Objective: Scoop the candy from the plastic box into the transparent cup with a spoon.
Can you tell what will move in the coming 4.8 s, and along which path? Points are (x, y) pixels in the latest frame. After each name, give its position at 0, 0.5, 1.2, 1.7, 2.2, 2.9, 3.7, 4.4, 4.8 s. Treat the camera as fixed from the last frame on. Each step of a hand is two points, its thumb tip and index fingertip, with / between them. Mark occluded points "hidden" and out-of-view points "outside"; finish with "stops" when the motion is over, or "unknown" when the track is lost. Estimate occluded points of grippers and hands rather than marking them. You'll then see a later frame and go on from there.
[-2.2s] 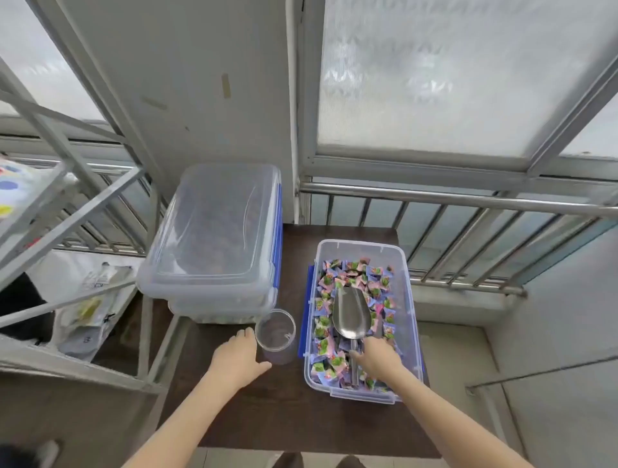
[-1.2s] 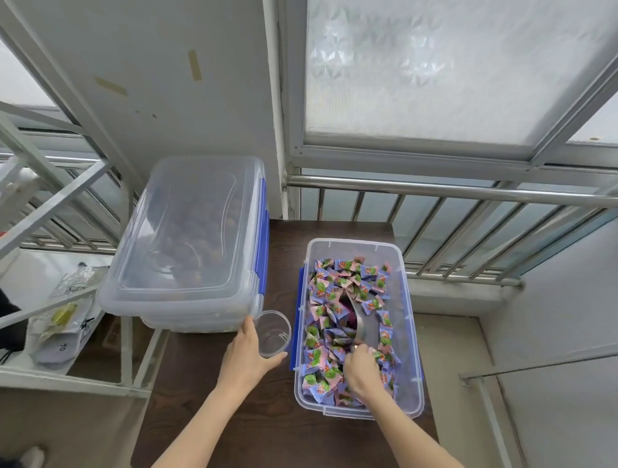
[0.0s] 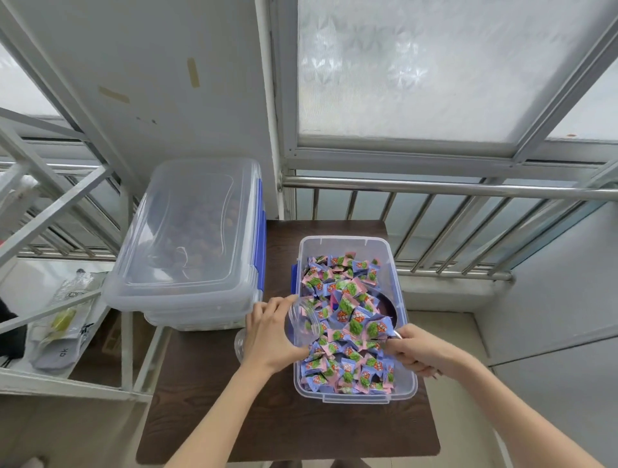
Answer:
transparent plastic cup: (280, 330) (296, 326) (306, 311) (306, 307) (291, 312) (277, 336) (278, 334) (288, 333) (283, 331)
metal scoop: (369, 318) (364, 324) (366, 299) (363, 293) (376, 300) (343, 337) (332, 316) (338, 329) (330, 318)
portion of pink and blue wrapped candies: (355, 316) (356, 328) (345, 304) (321, 302) (293, 311) (277, 336) (278, 334) (296, 332) (290, 327)
left hand: (312, 345)/(298, 296) (329, 347)/(331, 295) (336, 334)/(330, 282) (326, 332)/(318, 282) (311, 336)/(295, 289) (298, 355)/(272, 316) (299, 354)/(276, 312) (315, 353)/(301, 307) (307, 355)/(292, 306)
right hand: (387, 350)/(406, 349) (404, 337)/(415, 326) (405, 308)/(418, 297) (403, 300)/(418, 293) (402, 318)/(411, 326) (359, 365)/(355, 374) (328, 351)/(333, 352) (375, 350)/(388, 347) (358, 319)/(374, 319)

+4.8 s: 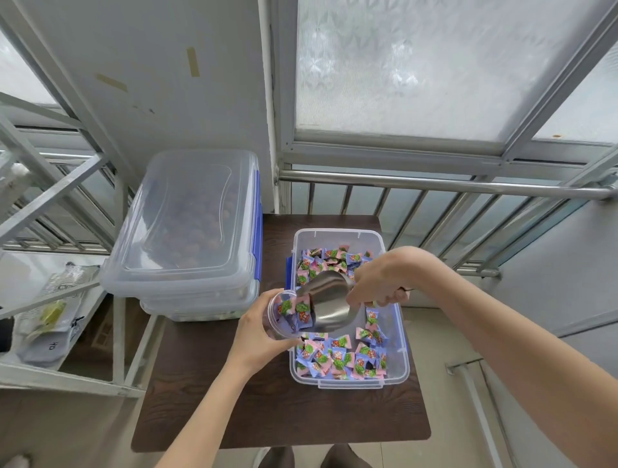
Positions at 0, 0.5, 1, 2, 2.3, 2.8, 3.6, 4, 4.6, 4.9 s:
transparent plastic cup: (281, 317) (268, 318) (269, 320) (267, 315) (272, 312) (281, 316) (274, 313) stops
metal scoop: (328, 302) (306, 307) (364, 340) (339, 313) (355, 310) (322, 314) (311, 308) (319, 306) (328, 305) (335, 308)
portion of pink and blue wrapped candies: (288, 314) (266, 313) (270, 318) (268, 312) (274, 310) (287, 312) (279, 311) (276, 310) stops
left hand: (304, 340)/(289, 293) (295, 337)/(274, 293) (291, 339)/(265, 301) (289, 331)/(263, 294) (292, 330)/(270, 290) (302, 333)/(287, 290) (298, 333)/(282, 289) (295, 332)/(279, 288) stops
right hand: (355, 303)/(371, 302) (343, 313)/(352, 321) (390, 349)/(387, 347) (353, 344)/(365, 347) (365, 338)/(379, 345) (351, 329)/(365, 332) (346, 315)/(358, 317) (355, 313)/(366, 316) (365, 313)/(376, 313) (373, 319)/(383, 320)

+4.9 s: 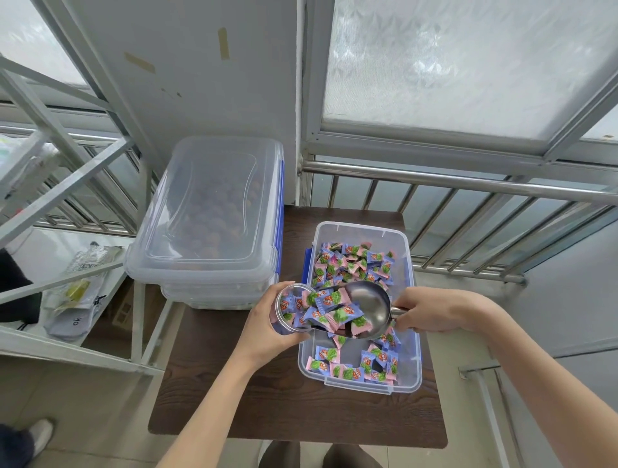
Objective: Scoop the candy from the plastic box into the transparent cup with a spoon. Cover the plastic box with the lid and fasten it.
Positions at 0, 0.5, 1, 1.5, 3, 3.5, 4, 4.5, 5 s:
transparent plastic cup: (292, 310) (290, 310) (285, 308) (286, 310) (273, 329) stops
metal scoop: (359, 310) (364, 312) (360, 314) (347, 319) (363, 313) stops
clear plastic box lid: (210, 207) (210, 207) (210, 207) (210, 207) (210, 207) (210, 207) (214, 203) (212, 199) (369, 302)
portion of pink and blue wrapped candies: (295, 308) (294, 308) (288, 306) (288, 308) (273, 327) stops
left hand: (312, 333)/(298, 286) (313, 333)/(297, 286) (307, 330)/(288, 285) (306, 333)/(286, 286) (287, 354)/(270, 308) (270, 349)/(248, 304) (159, 225)/(143, 223) (164, 236)/(145, 218) (322, 339)/(297, 309)
right hand: (399, 325)/(411, 327) (401, 329)/(414, 330) (387, 337)/(399, 348) (369, 347)/(388, 356) (360, 338)/(361, 351) (358, 322)/(376, 325) (248, 232)/(279, 212) (268, 235)/(294, 205) (420, 344)/(434, 318)

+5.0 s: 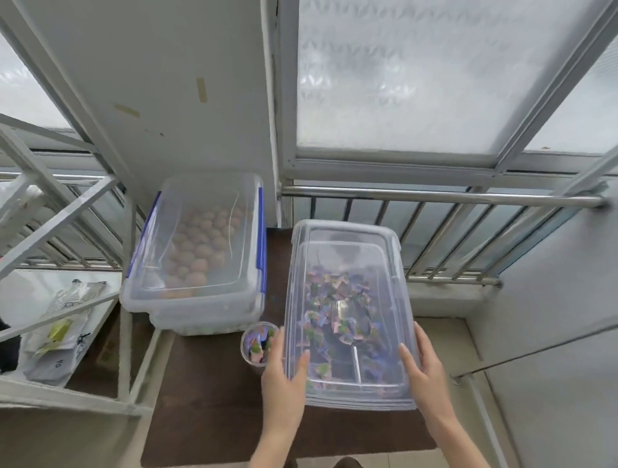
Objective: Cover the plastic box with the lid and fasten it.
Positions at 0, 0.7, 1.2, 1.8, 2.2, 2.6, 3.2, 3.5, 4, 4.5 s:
clear plastic box lid: (350, 311) (347, 315) (348, 317) (351, 317) (351, 318) (349, 318) (350, 320) (351, 320) (356, 327) (354, 326)
left hand: (308, 349)/(283, 324) (312, 351)/(288, 331) (314, 353)/(291, 333) (317, 355)/(295, 335) (318, 361)/(297, 336) (316, 360)/(293, 337) (315, 353)/(307, 356) (313, 355)/(307, 351) (316, 370)/(302, 358) (315, 360)/(295, 347)
right hand: (399, 345)/(411, 321) (390, 343)/(402, 323) (389, 345)/(400, 324) (389, 346)/(402, 324) (390, 353)/(399, 332) (391, 349)/(402, 326) (387, 340)/(409, 336) (391, 344)/(393, 342) (396, 354)/(409, 346) (393, 353)/(410, 334)

